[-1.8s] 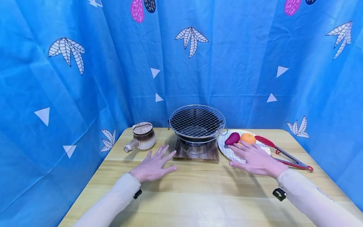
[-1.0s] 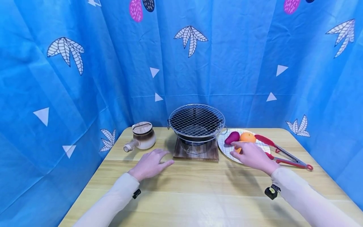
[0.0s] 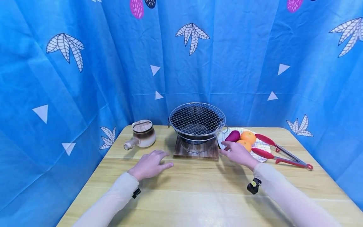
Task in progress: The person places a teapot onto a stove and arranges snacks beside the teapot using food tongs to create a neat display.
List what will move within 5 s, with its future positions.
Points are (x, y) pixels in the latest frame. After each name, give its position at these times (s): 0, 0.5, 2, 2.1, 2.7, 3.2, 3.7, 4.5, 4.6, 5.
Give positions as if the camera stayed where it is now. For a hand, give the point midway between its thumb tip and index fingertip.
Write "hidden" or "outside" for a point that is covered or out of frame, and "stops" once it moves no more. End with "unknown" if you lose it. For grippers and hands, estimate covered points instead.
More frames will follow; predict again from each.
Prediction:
left hand: (169, 160) (168, 161) (167, 164) (167, 163) (162, 155) (155, 147) (145, 141) (137, 136) (136, 136) (132, 135)

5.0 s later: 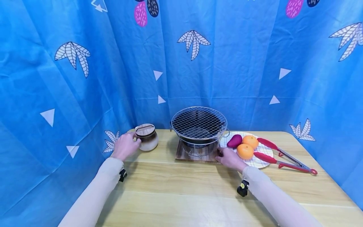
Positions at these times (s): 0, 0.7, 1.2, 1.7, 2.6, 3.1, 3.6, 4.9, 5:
left hand: (135, 138) (134, 145) stops

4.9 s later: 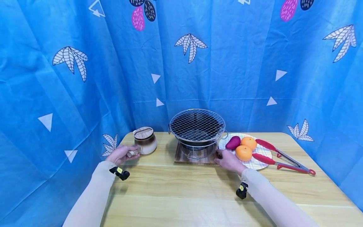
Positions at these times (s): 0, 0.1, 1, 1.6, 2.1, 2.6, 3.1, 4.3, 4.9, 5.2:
brown and cream ceramic teapot with side handle: (145, 141) (145, 141) (146, 140) (146, 135) (148, 129) (149, 124) (152, 119) (163, 107) (171, 105) (174, 104)
left hand: (134, 149) (135, 149) (136, 148) (135, 143) (137, 137) (137, 131) (140, 126) (150, 113) (158, 110) (162, 109)

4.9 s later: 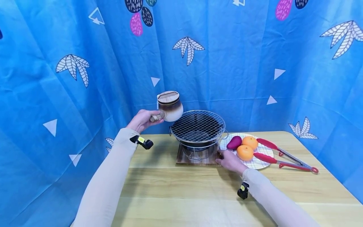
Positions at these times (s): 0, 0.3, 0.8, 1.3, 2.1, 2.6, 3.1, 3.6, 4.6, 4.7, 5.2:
brown and cream ceramic teapot with side handle: (170, 107) (174, 106) (179, 107) (182, 108) (187, 109) (191, 109) stops
left hand: (158, 112) (162, 111) (166, 111) (169, 111) (173, 112) (177, 112) stops

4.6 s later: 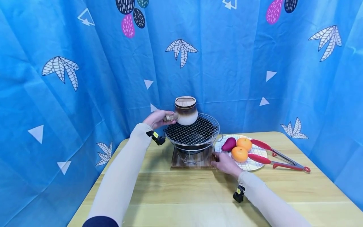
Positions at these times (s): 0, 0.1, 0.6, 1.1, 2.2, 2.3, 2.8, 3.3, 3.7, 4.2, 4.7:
left hand: (172, 114) (172, 114) (171, 113) (167, 112) (150, 124) (149, 126) (148, 132) (151, 139) (157, 145) (163, 151) (169, 157)

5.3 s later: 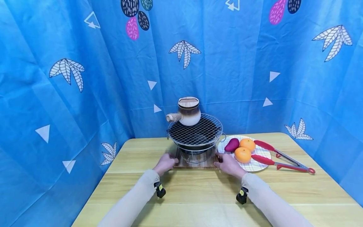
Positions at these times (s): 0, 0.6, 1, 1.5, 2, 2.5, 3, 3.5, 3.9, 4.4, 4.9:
right hand: (212, 158) (212, 158) (212, 158) (212, 158) (213, 158) (217, 157) (224, 158) (237, 157) (245, 158) (255, 159) (265, 159)

